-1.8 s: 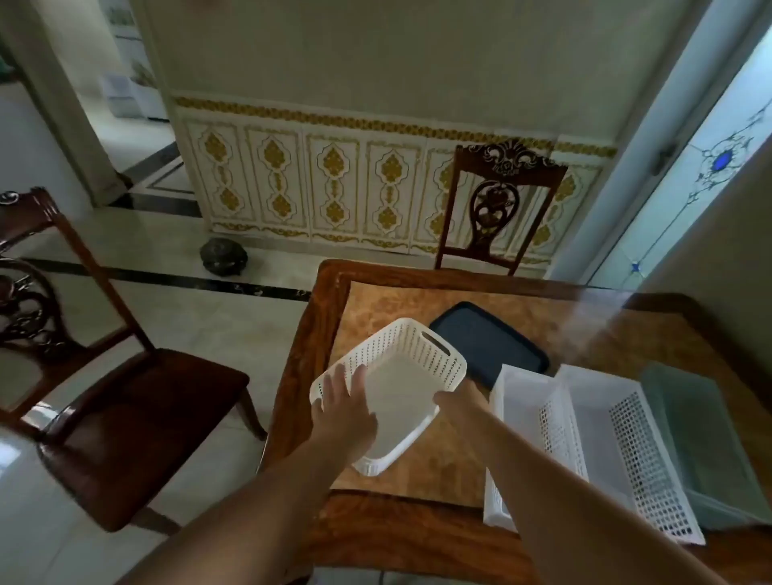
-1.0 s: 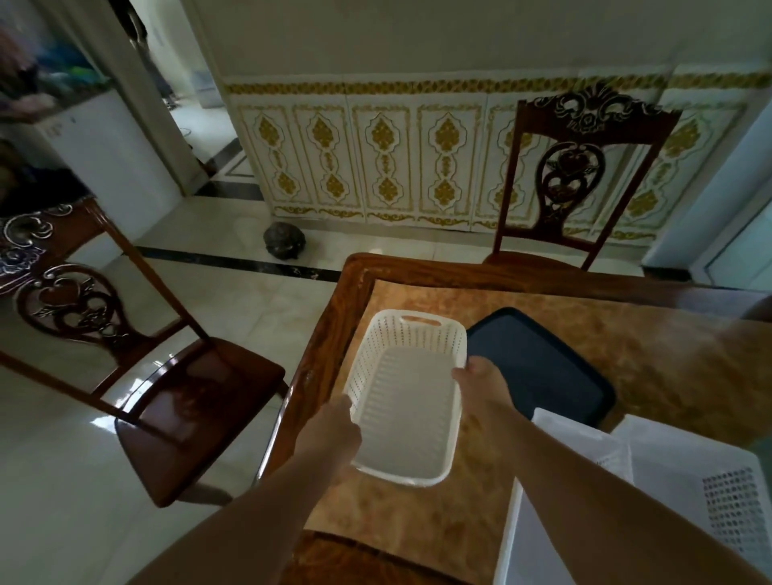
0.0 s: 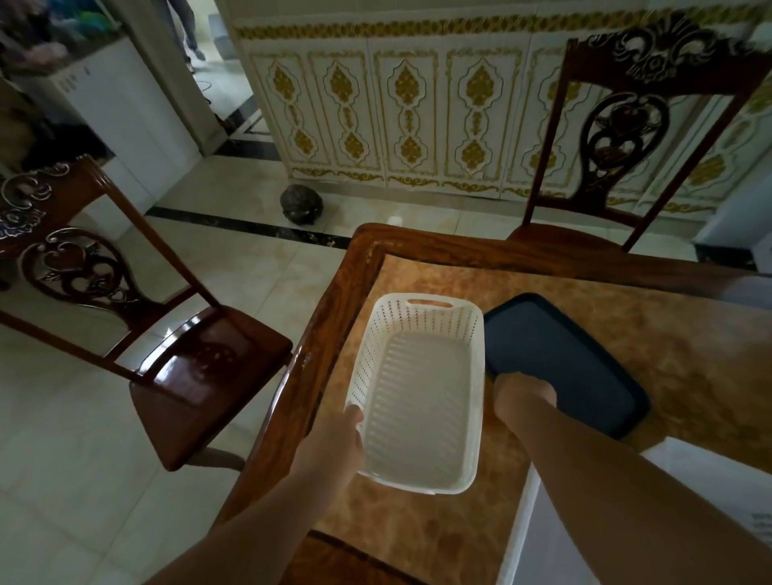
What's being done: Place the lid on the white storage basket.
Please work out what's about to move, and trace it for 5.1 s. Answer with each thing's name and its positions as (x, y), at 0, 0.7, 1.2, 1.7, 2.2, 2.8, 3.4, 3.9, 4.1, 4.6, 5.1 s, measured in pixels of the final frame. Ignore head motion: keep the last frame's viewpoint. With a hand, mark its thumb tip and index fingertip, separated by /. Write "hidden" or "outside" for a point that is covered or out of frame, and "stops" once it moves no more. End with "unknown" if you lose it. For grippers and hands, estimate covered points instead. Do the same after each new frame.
white perforated storage basket: (419, 392) (416, 390) (412, 392) (355, 472) (322, 500) (306, 506) (329, 506) (324, 501) (311, 492) (262, 484) (262, 476)
dark blue lid: (563, 364) (541, 321) (471, 248) (384, 322) (408, 380) (382, 405) (391, 398) (392, 403) (386, 403) (354, 395) (358, 396)
left hand: (360, 431)/(360, 408) (357, 429)/(362, 419) (354, 430)/(366, 414) (306, 435)/(319, 434) (286, 444)/(304, 434) (265, 417)/(286, 417) (289, 415)/(307, 404) (297, 416)/(304, 422) (295, 397)/(294, 411) (267, 393)/(251, 376) (262, 402)/(246, 382)
right hand: (514, 406)/(511, 406) (496, 346)/(495, 342) (456, 320)/(468, 312) (416, 334)/(411, 334) (444, 419)/(430, 418) (420, 431)/(414, 437) (416, 429)/(423, 408) (427, 447)/(412, 462) (406, 460)/(405, 471) (323, 462)/(326, 475) (400, 403)/(431, 400)

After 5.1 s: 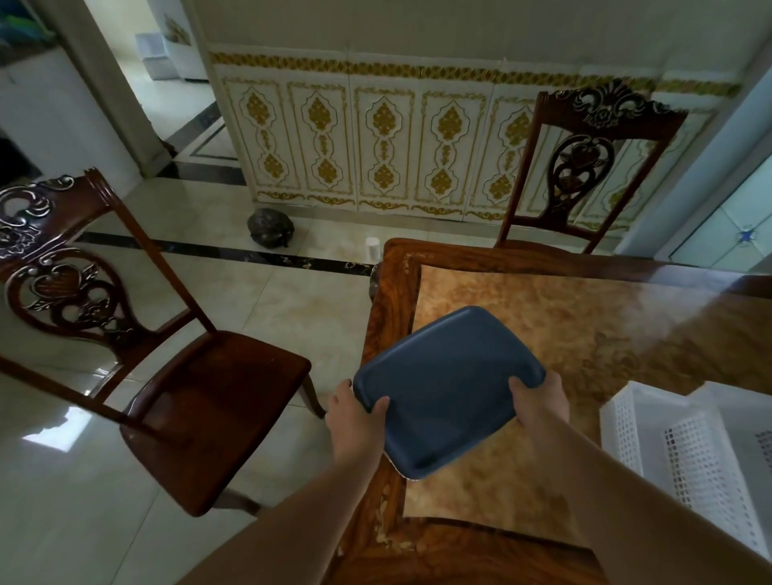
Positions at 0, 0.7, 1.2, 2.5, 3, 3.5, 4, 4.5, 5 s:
white perforated storage basket: (396, 469) (444, 476) (456, 497) (456, 546) (451, 548) hidden hidden hidden hidden
dark blue lid: (446, 388) (450, 407) (461, 423) (472, 471) (474, 472) (470, 472) (474, 465) (478, 485) (484, 467)
left hand: (385, 398)/(357, 383) (373, 398)/(367, 407) (387, 408)/(376, 417) (400, 418)/(387, 430) (414, 417)/(408, 378) (442, 428)/(444, 390) (445, 423)/(442, 386) (441, 461)/(426, 412) (453, 443)/(446, 395)
right hand: (516, 380)/(534, 376) (542, 434)/(542, 427) (565, 451)/(559, 456) (585, 445)/(571, 466) (570, 440)/(569, 448) (512, 441)/(531, 408) (515, 437)/(534, 403) (535, 475)/(560, 444) (538, 463)/(563, 440)

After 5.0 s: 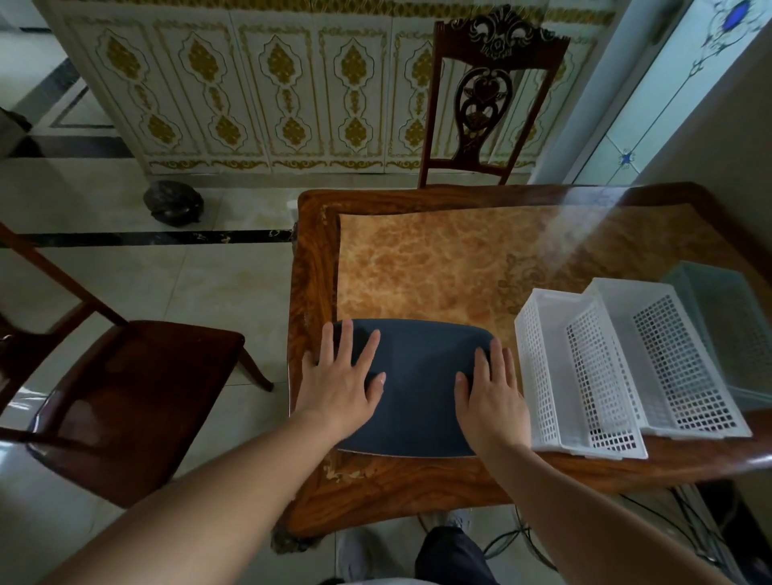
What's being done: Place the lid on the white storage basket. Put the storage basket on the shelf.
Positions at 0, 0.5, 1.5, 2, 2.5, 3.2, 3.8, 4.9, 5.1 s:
dark blue lid: (414, 387) (422, 381) (453, 416) outside hidden hidden hidden hidden hidden
left hand: (382, 371)/(370, 329) (414, 368)/(410, 332) (367, 345)/(368, 347) outside unknown
right hand: (460, 372)/(481, 349) (454, 357)/(467, 323) (577, 479)/(574, 470) unknown

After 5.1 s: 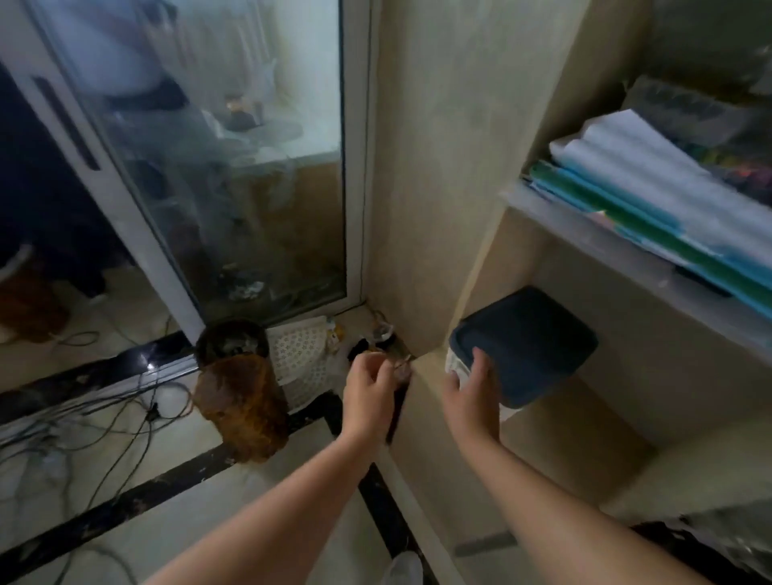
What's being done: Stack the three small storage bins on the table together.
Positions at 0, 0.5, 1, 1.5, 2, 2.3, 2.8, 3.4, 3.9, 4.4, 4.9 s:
left hand: (389, 360)/(389, 354) outside unknown
right hand: (455, 373)/(477, 349) outside unknown

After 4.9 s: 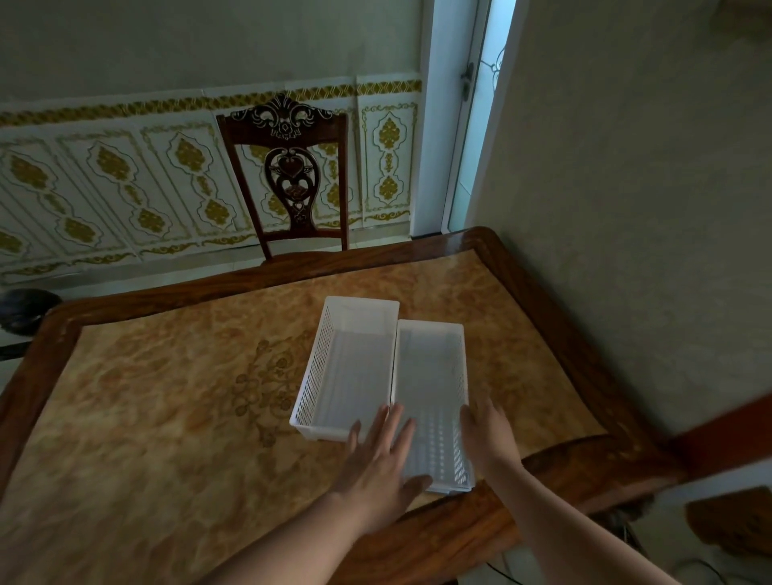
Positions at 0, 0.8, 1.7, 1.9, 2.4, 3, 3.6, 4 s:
narrow white storage bin: (431, 404) (441, 375) (366, 338) (361, 345) (368, 351) (360, 367) stops
narrow white storage bin: (349, 369) (343, 371) (288, 394) (278, 395) (279, 404) (269, 396) (277, 383) (275, 381)
teal storage bin: (444, 489) (420, 462) (322, 436) (320, 441) (329, 448) (321, 470) (331, 465) (329, 464)
left hand: (431, 474)/(413, 415) (328, 446)/(335, 414) (301, 459)/(309, 414) (311, 466)/(301, 420) (313, 474)/(318, 420) (314, 416)/(309, 396) (326, 416)/(328, 390) (326, 421)/(329, 407)
right hand: (468, 406)/(465, 391) (478, 428)/(475, 421) (405, 377)/(398, 379) (399, 381)/(396, 378) (408, 385)/(404, 374) (405, 394)/(399, 378) (401, 401)/(395, 366) (397, 384)/(397, 357)

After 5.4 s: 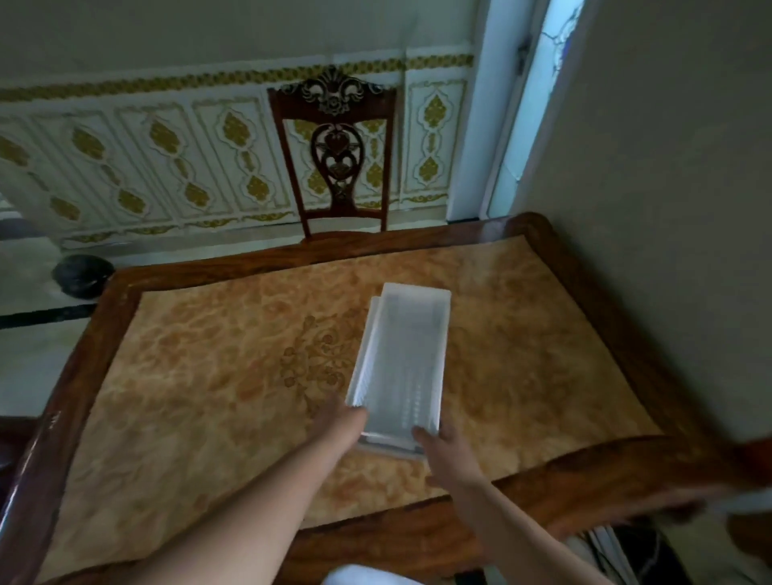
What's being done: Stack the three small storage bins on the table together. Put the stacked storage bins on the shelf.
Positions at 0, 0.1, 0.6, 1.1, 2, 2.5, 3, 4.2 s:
narrow white storage bin: (405, 362) (408, 368) (410, 438) outside hidden hidden hidden hidden
narrow white storage bin: (365, 362) (365, 367) (348, 445) outside hidden hidden hidden hidden
teal storage bin: (388, 441) (395, 450) (361, 443) outside hidden hidden hidden hidden
left hand: (362, 412)/(342, 397) (364, 420)/(344, 406) (397, 519)/(390, 514) outside unknown
right hand: (414, 430)/(422, 423) (429, 431)/(442, 438) (416, 544)/(423, 531) outside unknown

